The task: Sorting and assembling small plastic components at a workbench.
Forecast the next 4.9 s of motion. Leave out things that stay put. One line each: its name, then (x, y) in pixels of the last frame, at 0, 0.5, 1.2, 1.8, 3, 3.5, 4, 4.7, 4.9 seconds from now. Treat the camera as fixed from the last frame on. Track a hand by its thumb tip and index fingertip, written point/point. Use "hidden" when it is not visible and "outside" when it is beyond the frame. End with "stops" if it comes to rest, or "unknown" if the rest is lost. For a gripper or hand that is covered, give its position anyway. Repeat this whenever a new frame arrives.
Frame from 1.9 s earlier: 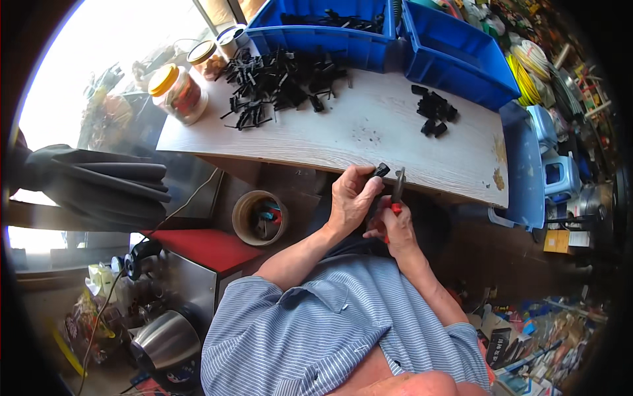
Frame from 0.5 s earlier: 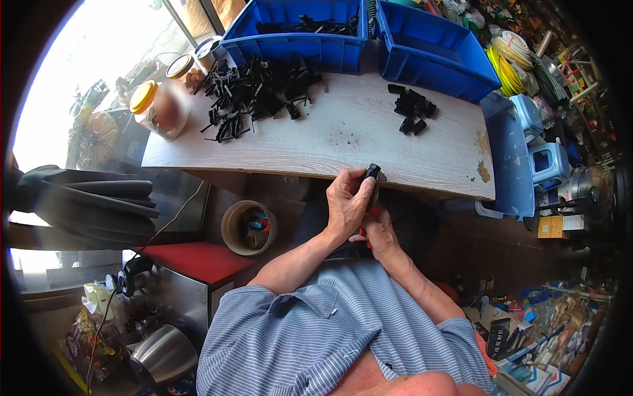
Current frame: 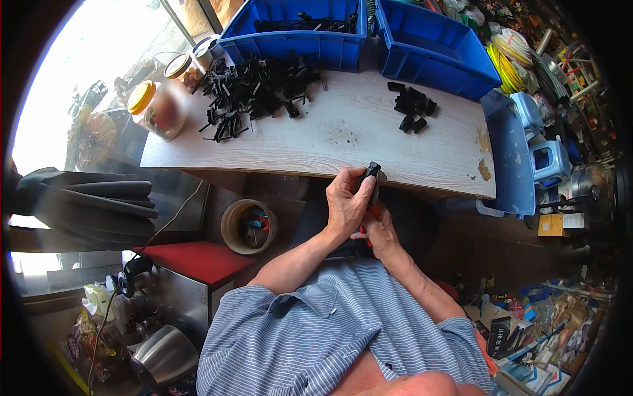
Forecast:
red-handled pliers: (374, 202) (378, 200) (399, 206) (394, 205) (400, 209) (395, 208) (394, 207) stops
black plastic clip: (372, 170) (376, 169) (409, 117) stops
black plastic clip with metal strip: hidden hidden hidden (320, 106) (333, 107) stops
left hand: (371, 178)/(366, 172) (374, 175)/(367, 168) (387, 120)/(385, 106) (320, 127)/(318, 120) (378, 196)/(380, 185) (372, 196)/(372, 186) (372, 196)/(372, 189) (373, 193)/(375, 184) (371, 192)/(375, 182)
right hand: (361, 204)/(357, 203) (361, 203)/(357, 209) (385, 210)/(381, 211) (381, 207)/(378, 211) (385, 202)/(381, 212) (377, 205)/(376, 212) (375, 206)/(376, 208) (375, 208)/(378, 205) (377, 206)/(381, 201)

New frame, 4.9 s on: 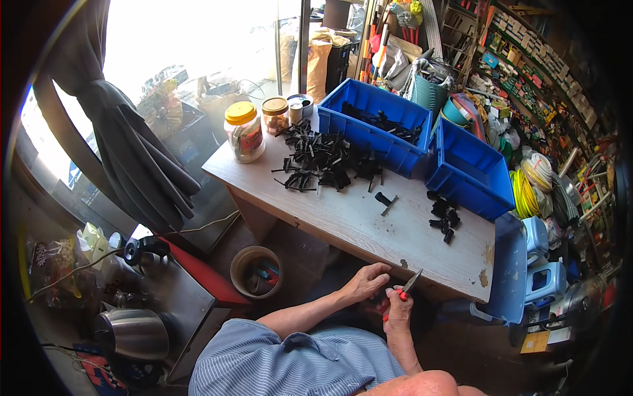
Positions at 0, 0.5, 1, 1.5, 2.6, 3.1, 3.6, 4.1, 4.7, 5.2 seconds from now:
red-handled pliers: (405, 291) (405, 292) (405, 293) (398, 295) (410, 288) (406, 290) (392, 289) stops
black plastic clip: hidden hidden hidden hidden hidden (391, 281) (393, 263) (394, 264) (395, 264) (399, 267)
left hand: (388, 276)/(393, 270) (389, 276)/(392, 275) (391, 286)/(390, 292) (386, 287)/(384, 291) (387, 302)/(390, 288) (383, 278)/(383, 272) (390, 266)/(389, 261) (392, 268)/(391, 261) (393, 269)/(391, 263) (397, 273)/(396, 266)
right hand: (388, 289)/(392, 287) (389, 291)/(391, 289) (391, 294)/(391, 292) (382, 294)/(383, 297) (398, 285)/(396, 286) (398, 283)/(391, 289) (378, 293)/(375, 290) (375, 292)/(373, 284) (376, 291)/(373, 286) (376, 288)/(371, 293)

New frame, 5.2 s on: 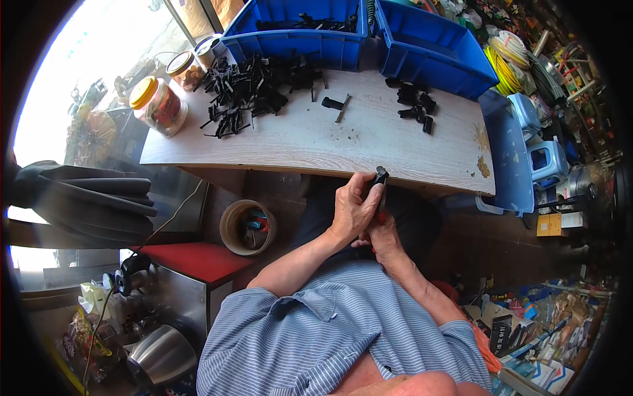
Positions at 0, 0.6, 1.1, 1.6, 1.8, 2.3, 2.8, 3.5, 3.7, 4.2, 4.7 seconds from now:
red-handled pliers: (382, 207) (400, 203) (388, 203) (390, 210) (393, 211) (389, 207) (396, 205) (403, 198) (407, 199) (406, 200) (397, 203)
black plastic clip: (380, 176) (390, 97) (390, 97) (378, 83) (402, 95) (392, 95) stops
black plastic clip with metal strip: (333, 104) (333, 104) (333, 104) (333, 104) (333, 104) (346, 111) (359, 135) hidden hidden hidden hidden
left hand: (379, 185)/(375, 176) (370, 116)/(362, 94) (360, 139)/(362, 132) (382, 105)/(380, 86) (398, 109)/(395, 91) (357, 120)/(341, 112) (368, 138)/(364, 131) (378, 186)/(374, 171) (381, 186)/(380, 175) (384, 191)/(383, 186) (379, 196)/(380, 202)
right hand: (360, 208)/(359, 214) (384, 206)/(383, 205) (378, 209)/(375, 207) (376, 214)/(374, 214) (378, 215)/(376, 216) (376, 210)/(373, 216) (381, 207)/(378, 210) (389, 201)/(387, 195) (391, 200)/(392, 192) (392, 202)/(391, 194) (380, 205)/(382, 208)

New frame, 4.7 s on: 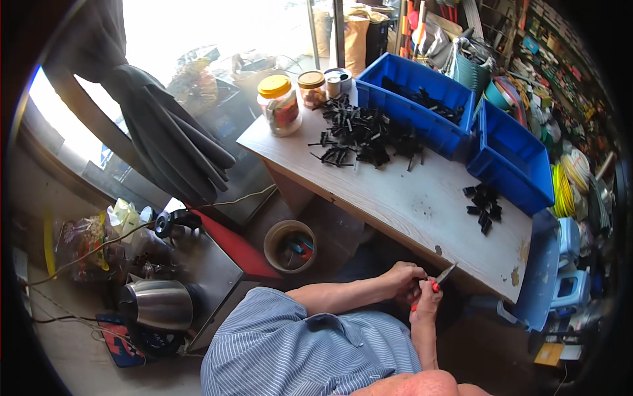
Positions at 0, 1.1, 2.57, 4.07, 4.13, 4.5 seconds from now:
red-handled pliers: (436, 283) (439, 282) (435, 285) (425, 279) stops
black plastic clip with metal strip: hidden (425, 279) (417, 279) (427, 251) stops
left hand: (424, 272)/(423, 278) (420, 270)/(419, 277) (416, 273)/(415, 280) (424, 256)/(425, 249) (425, 255)/(427, 247) (429, 256)/(429, 248)
right hand: (423, 280)/(422, 283) (423, 283)/(426, 280) (421, 279)/(422, 280) (412, 282)/(409, 279) (411, 282)/(409, 277) (411, 280)/(410, 273)

